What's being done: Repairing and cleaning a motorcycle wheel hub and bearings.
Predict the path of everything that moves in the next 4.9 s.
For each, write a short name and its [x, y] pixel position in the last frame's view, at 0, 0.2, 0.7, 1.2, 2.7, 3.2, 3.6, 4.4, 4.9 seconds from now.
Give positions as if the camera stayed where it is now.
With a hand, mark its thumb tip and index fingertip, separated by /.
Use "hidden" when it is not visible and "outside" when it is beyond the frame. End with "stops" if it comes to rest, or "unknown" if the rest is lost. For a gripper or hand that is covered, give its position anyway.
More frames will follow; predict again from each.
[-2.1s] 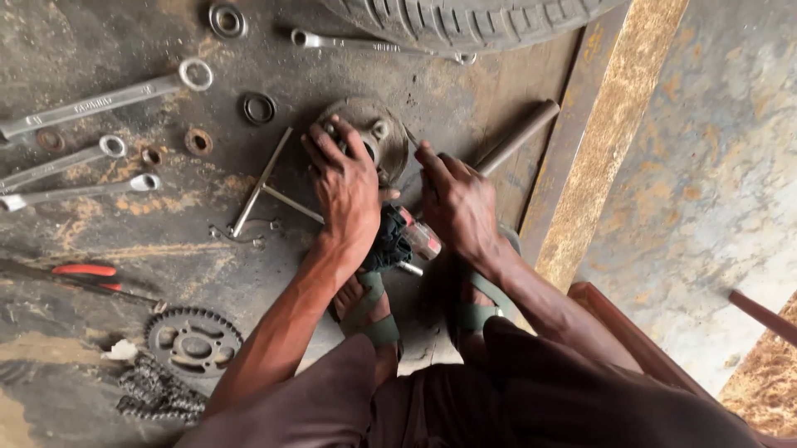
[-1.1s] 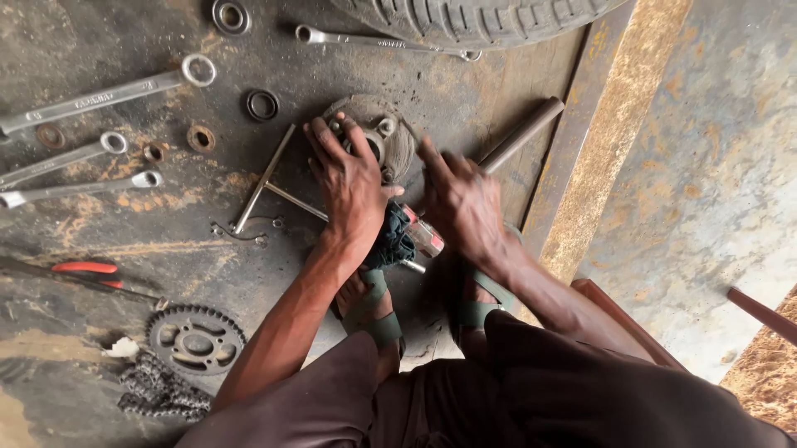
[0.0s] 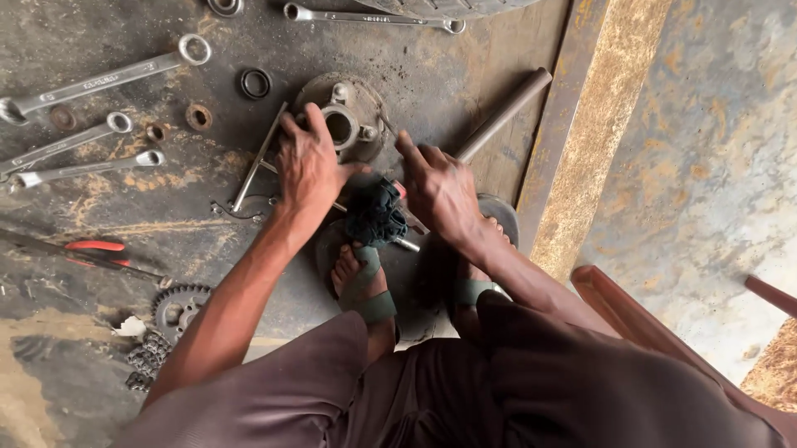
red-handled screwdriver: [403, 143] [402, 141] [398, 145] [389, 141] [379, 130] [389, 116] [392, 118] [379, 118] [380, 121]
right hand: [408, 166]/[404, 136] [406, 161]/[395, 129] [407, 167]/[396, 133] [392, 156]/[381, 137] [385, 148]/[378, 131] [389, 136]/[389, 124] [386, 138]/[386, 129] [374, 129]/[377, 116] [375, 131]/[378, 119]

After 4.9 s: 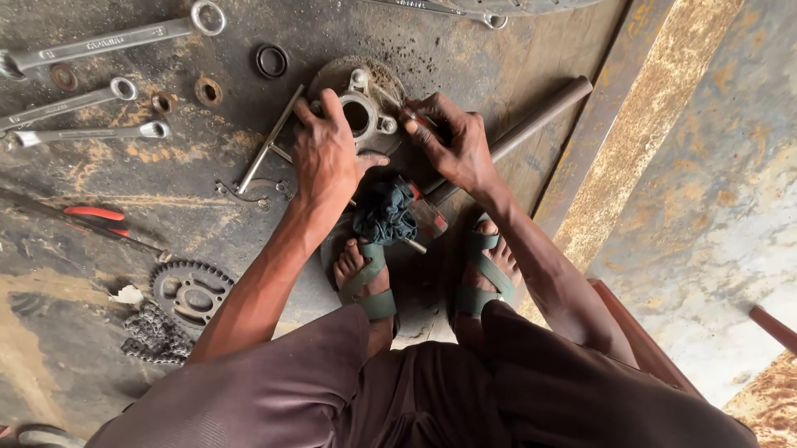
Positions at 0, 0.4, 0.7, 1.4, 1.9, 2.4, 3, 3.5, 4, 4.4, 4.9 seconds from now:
red-handled screwdriver: [413, 115] [413, 119] [407, 119] [423, 121] [421, 114] [422, 127] [417, 114] [417, 110] [418, 112] [415, 117] [411, 87]

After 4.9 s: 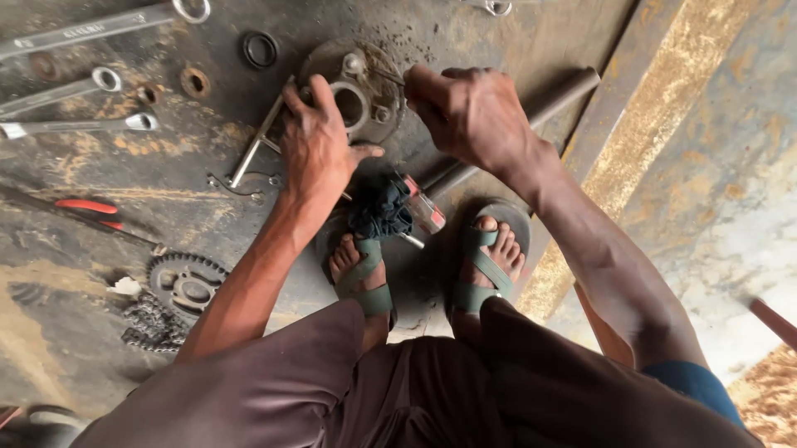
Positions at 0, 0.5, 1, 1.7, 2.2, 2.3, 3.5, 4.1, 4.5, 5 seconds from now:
round metal wheel hub with studs: [351, 96] [351, 109] [349, 114] [348, 113] [350, 113] [348, 111] stops
red-handled screwdriver: [411, 85] [442, 116] [434, 115] [428, 102] [446, 135] [435, 137] [419, 115] [419, 131] [407, 106] [410, 151]
left hand: [382, 157]/[315, 86] [380, 161]/[314, 92] [379, 163]/[313, 93] [379, 162]/[312, 95] [378, 163]/[311, 93] [378, 163]/[310, 92] [377, 159]/[311, 91] [375, 157]/[306, 89] [374, 157]/[306, 88] [358, 152]/[306, 91]
right hand: [416, 111]/[419, 107] [448, 131]/[441, 119] [441, 130]/[430, 116] [444, 127]/[434, 86] [452, 149]/[439, 137] [452, 144]/[441, 130] [458, 129]/[432, 105] [424, 151]/[412, 124] [410, 136]/[404, 116] [407, 165]/[403, 140]

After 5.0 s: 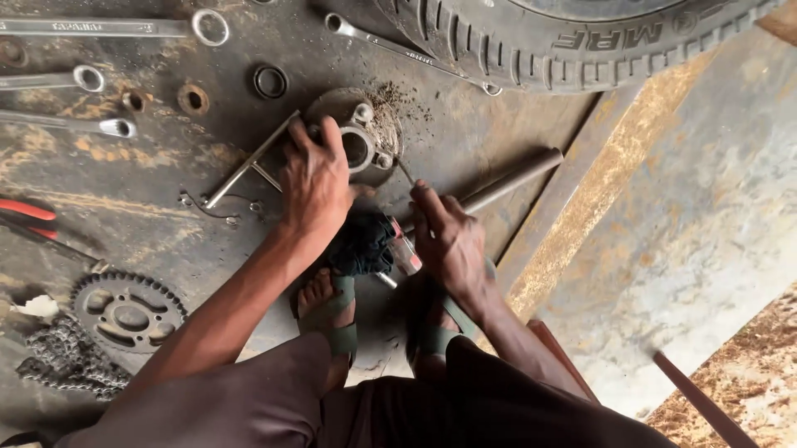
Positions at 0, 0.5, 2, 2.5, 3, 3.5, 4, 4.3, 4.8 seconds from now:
round metal wheel hub with studs: [354, 139] [346, 128] [333, 133] [336, 130] [335, 133] [338, 129] [338, 132] [337, 129] [332, 138]
red-handled screwdriver: [417, 188] [422, 175] [388, 164] [393, 153] [391, 156] [389, 142] [403, 165] [390, 146] [382, 161]
left hand: [356, 183]/[319, 119] [372, 185]/[315, 117] [367, 181]/[305, 121] [366, 178]/[304, 119] [367, 178]/[305, 116] [368, 178]/[302, 116] [365, 180]/[305, 123] stops
right hand: [412, 201]/[413, 178] [419, 198]/[420, 175] [388, 185]/[388, 155] [393, 173]/[393, 147] [393, 178]/[390, 151] [388, 165]/[388, 136] [404, 190]/[400, 160] [392, 174]/[389, 142] [388, 187]/[382, 159]

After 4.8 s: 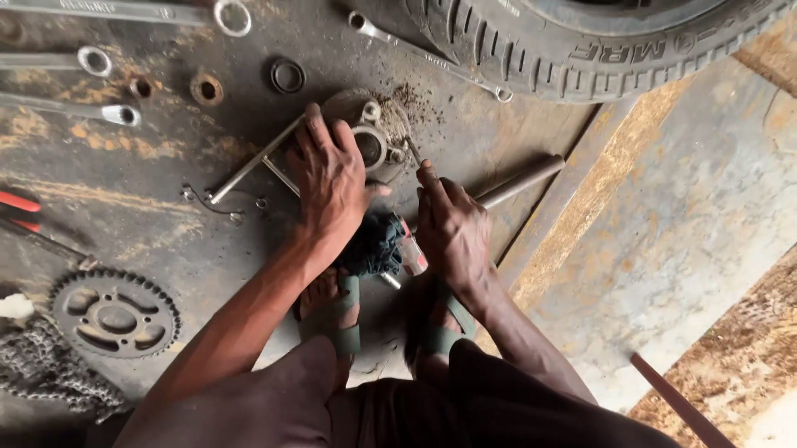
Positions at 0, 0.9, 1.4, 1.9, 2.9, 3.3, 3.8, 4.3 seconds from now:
round metal wheel hub with studs: [365, 139] [364, 141] [366, 142] [368, 141] [368, 138] [367, 141] [376, 163] [376, 142]
red-handled screwdriver: [421, 165] [415, 152] [423, 148] [420, 157] [424, 153] [419, 198] [428, 189] [425, 180]
left hand: [390, 188]/[339, 126] [390, 190]/[340, 131] [388, 189]/[339, 127] [390, 190]/[339, 127] [389, 189]/[339, 125] [389, 191]/[340, 125] [406, 230]/[346, 141] [399, 197]/[356, 121]
right hand: [424, 191]/[422, 163] [419, 179]/[416, 148] [427, 180]/[423, 141] [420, 182]/[419, 153] [428, 184]/[426, 152] [422, 222]/[421, 194] [433, 219]/[429, 182] [436, 202]/[426, 168]

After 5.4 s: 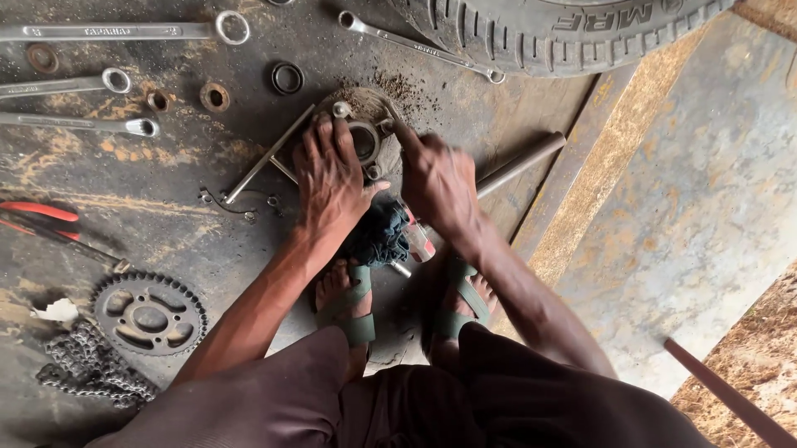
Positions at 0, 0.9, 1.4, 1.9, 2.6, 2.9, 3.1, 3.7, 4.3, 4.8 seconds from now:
red-handled screwdriver: [400, 124] [412, 156] [408, 185] [414, 175] [418, 159] [416, 160] [410, 156] [401, 153] [400, 131] [415, 159]
left hand: [388, 188]/[335, 115] [396, 183]/[330, 117] [368, 181]/[335, 123] [342, 154]/[331, 127] [386, 187]/[330, 122] [387, 186]/[331, 121] [381, 184]/[332, 118] [333, 144]/[327, 118] [341, 148]/[329, 115] [336, 152]/[326, 121]
right hand: [416, 156]/[402, 125] [417, 188]/[410, 163] [412, 197]/[404, 165] [424, 199]/[412, 171] [425, 176]/[411, 158] [422, 177]/[411, 154] [409, 172]/[402, 146] [405, 171]/[396, 149] [405, 148]/[400, 126] [413, 163]/[407, 128]

